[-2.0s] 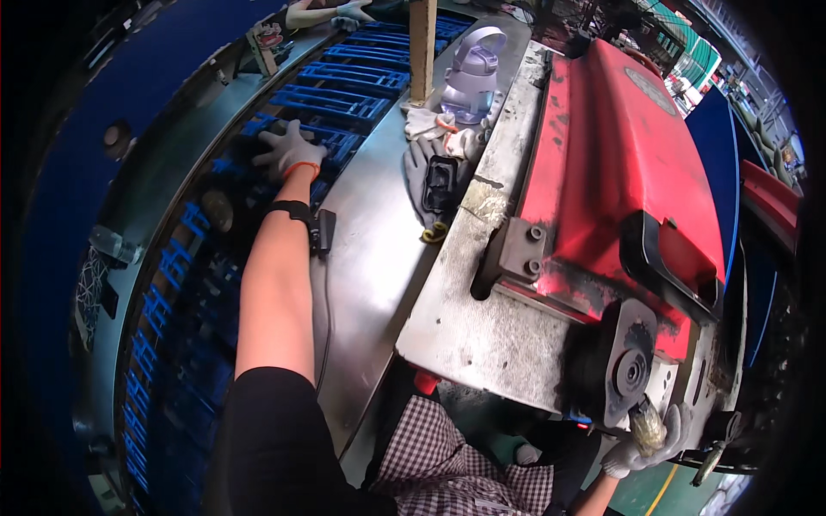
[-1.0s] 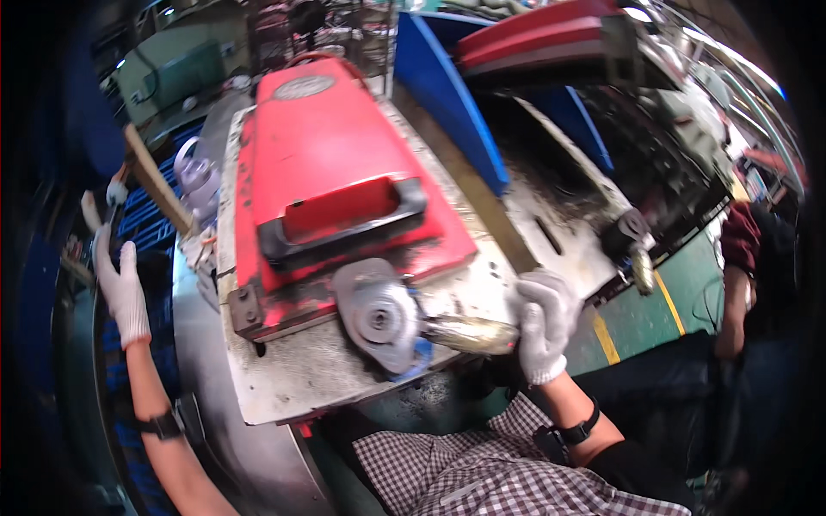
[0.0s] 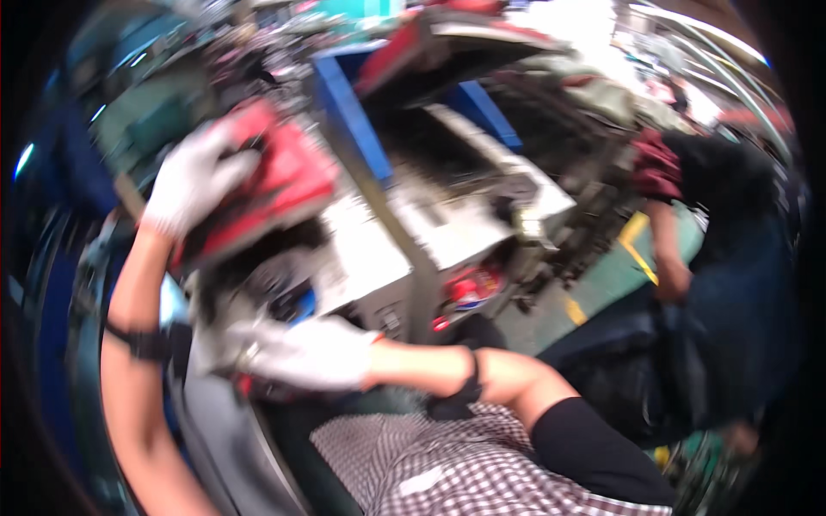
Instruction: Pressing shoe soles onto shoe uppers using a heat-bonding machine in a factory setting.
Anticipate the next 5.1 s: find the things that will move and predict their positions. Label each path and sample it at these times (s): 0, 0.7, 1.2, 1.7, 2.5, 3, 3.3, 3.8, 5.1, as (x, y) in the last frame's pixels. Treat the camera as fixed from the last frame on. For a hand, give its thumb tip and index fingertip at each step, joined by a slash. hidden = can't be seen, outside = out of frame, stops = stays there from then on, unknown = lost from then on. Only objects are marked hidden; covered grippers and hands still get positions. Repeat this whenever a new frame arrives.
red press lid with black handle: (252, 181) (217, 113) (201, 106) stops
black leather shoe on green last: hidden (228, 199) (301, 253) (402, 312) (420, 307) (397, 305) (408, 317) (376, 323) (131, 328)
left hand: (250, 156)/(244, 139) (174, 96)/(161, 50) (235, 340)/(225, 282) (350, 329)/(357, 293) (383, 326)/(391, 301) (418, 373)/(384, 328) (434, 387)/(371, 337) (426, 408)/(361, 352) (123, 315)/(103, 317)
right hand: (259, 357)/(246, 319) (239, 197)/(251, 175) (385, 232)/(334, 196) (459, 294)/(408, 283) (470, 320)/(439, 286) (464, 335)/(425, 307) (449, 334)/(410, 331) (449, 337)/(412, 333) (413, 283)/(407, 261)

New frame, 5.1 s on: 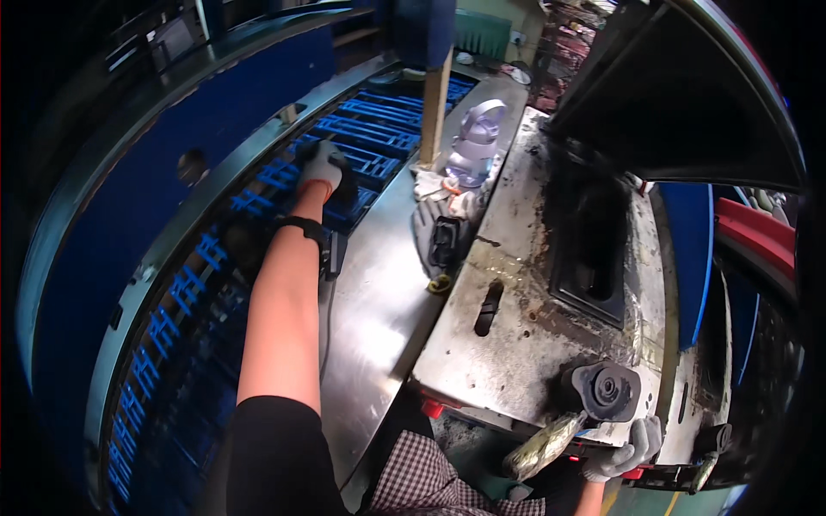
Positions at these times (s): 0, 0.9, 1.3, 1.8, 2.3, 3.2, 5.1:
black leather shoe on green last: (333, 178) (329, 202) (329, 202) (329, 202) (329, 202) (329, 202) hidden
black leather shoe on green last: (248, 248) (250, 217) (279, 244) (285, 202) (291, 195) hidden hidden
left hand: (334, 157)/(309, 137) (293, 192)/(258, 174) (285, 220)/(279, 224) (326, 192)/(297, 169) (338, 182)/(319, 153) (328, 198)/(302, 184) (231, 411)/(217, 361)
right hand: (630, 446)/(641, 422) (632, 437)/(641, 415) (638, 441)/(649, 417) (637, 448)/(649, 422) (632, 455)/(644, 431) (635, 447)/(647, 420) (626, 416)/(634, 404)

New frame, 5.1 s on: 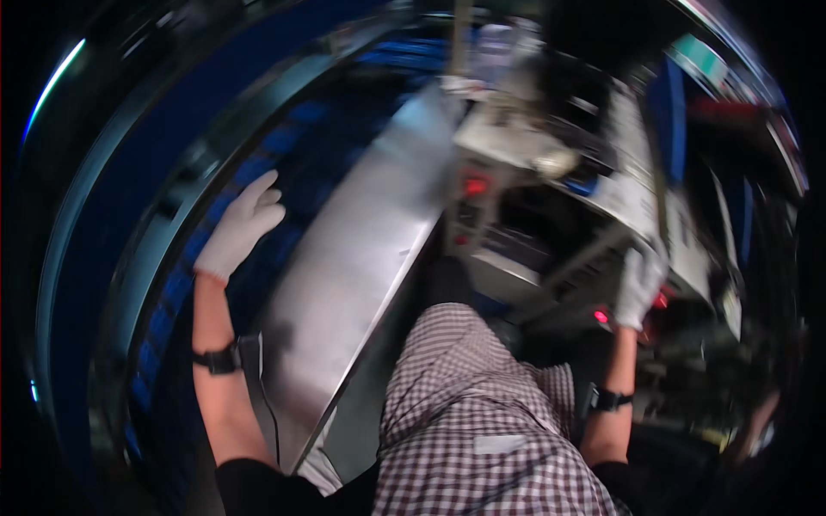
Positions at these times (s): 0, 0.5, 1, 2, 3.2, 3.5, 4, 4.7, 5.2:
left hand: (279, 209)/(271, 176) (447, 2)/outside (417, 12)/outside (531, 148)/(529, 136) (644, 196)/(654, 165) (539, 144)/(530, 126) (534, 147)/(530, 126) (482, 126)/(482, 128) (666, 181)/(670, 164)
right hand: (634, 252)/(638, 239) (713, 338)/(723, 326) (721, 309)/(727, 299) (754, 309)/(766, 312) (739, 324)/(741, 318) (717, 288)/(721, 284) (716, 284)/(721, 281) (542, 164)/(551, 158) (522, 136)/(513, 132)

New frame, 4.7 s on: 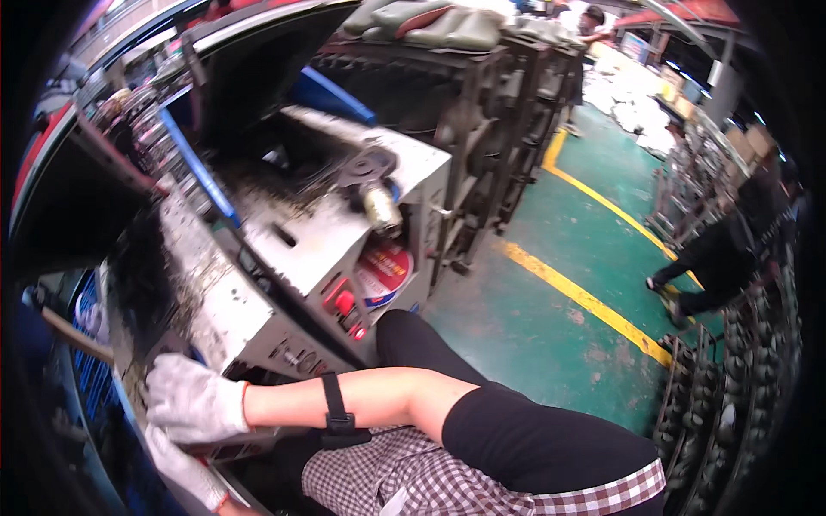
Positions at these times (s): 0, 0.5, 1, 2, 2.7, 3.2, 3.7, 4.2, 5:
black leather shoe on green last: hidden hidden hidden hidden outside outside outside outside (123, 479)
left hand: (155, 423)/(158, 411) (184, 335)/(175, 304) (212, 310)/(207, 301) outside outside outside outside outside (129, 484)/(129, 474)
right hand: (177, 435)/(174, 419) (157, 448)/(155, 447) (187, 429)/(167, 415) (161, 424)/(160, 404) (151, 416)/(150, 398) (153, 429)/(157, 411) (154, 431)/(155, 415) (156, 430)/(155, 413) (163, 436)/(154, 422)

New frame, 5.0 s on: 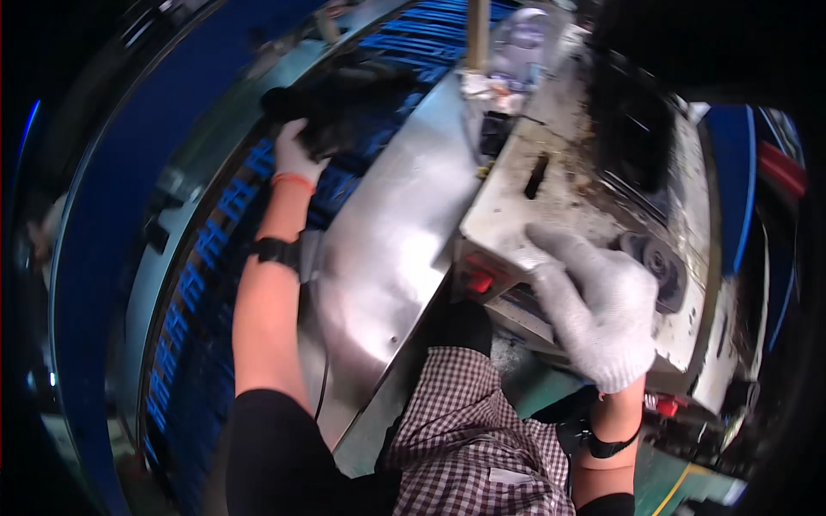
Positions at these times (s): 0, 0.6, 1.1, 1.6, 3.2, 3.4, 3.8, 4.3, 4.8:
left hand: (299, 121)/(313, 116) (338, 119)/(336, 122) unknown
right hand: (536, 267)/(542, 236) (529, 264)/(533, 264) (494, 226)/(503, 213) (530, 264)/(542, 268) (497, 229)/(502, 234) (490, 223)/(496, 228) (490, 224)/(503, 232) (499, 227)/(508, 236) (502, 236)/(512, 247)

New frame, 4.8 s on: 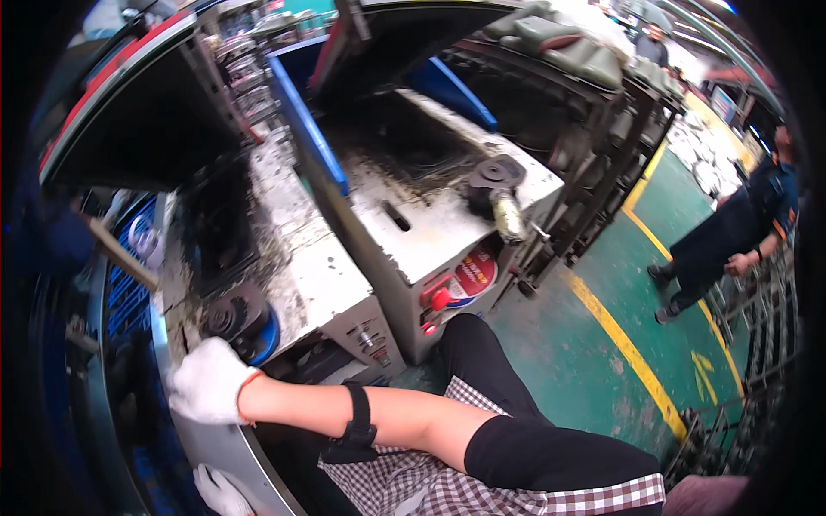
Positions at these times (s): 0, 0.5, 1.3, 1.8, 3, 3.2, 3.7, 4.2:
left hand: (213, 471)/(203, 468) (219, 466)/(207, 463) (212, 455)/(202, 452) (196, 459)/(191, 459) stops
right hand: (179, 397)/(199, 390) (189, 388)/(191, 373) (193, 387)/(208, 369) (181, 391)/(196, 384) stops

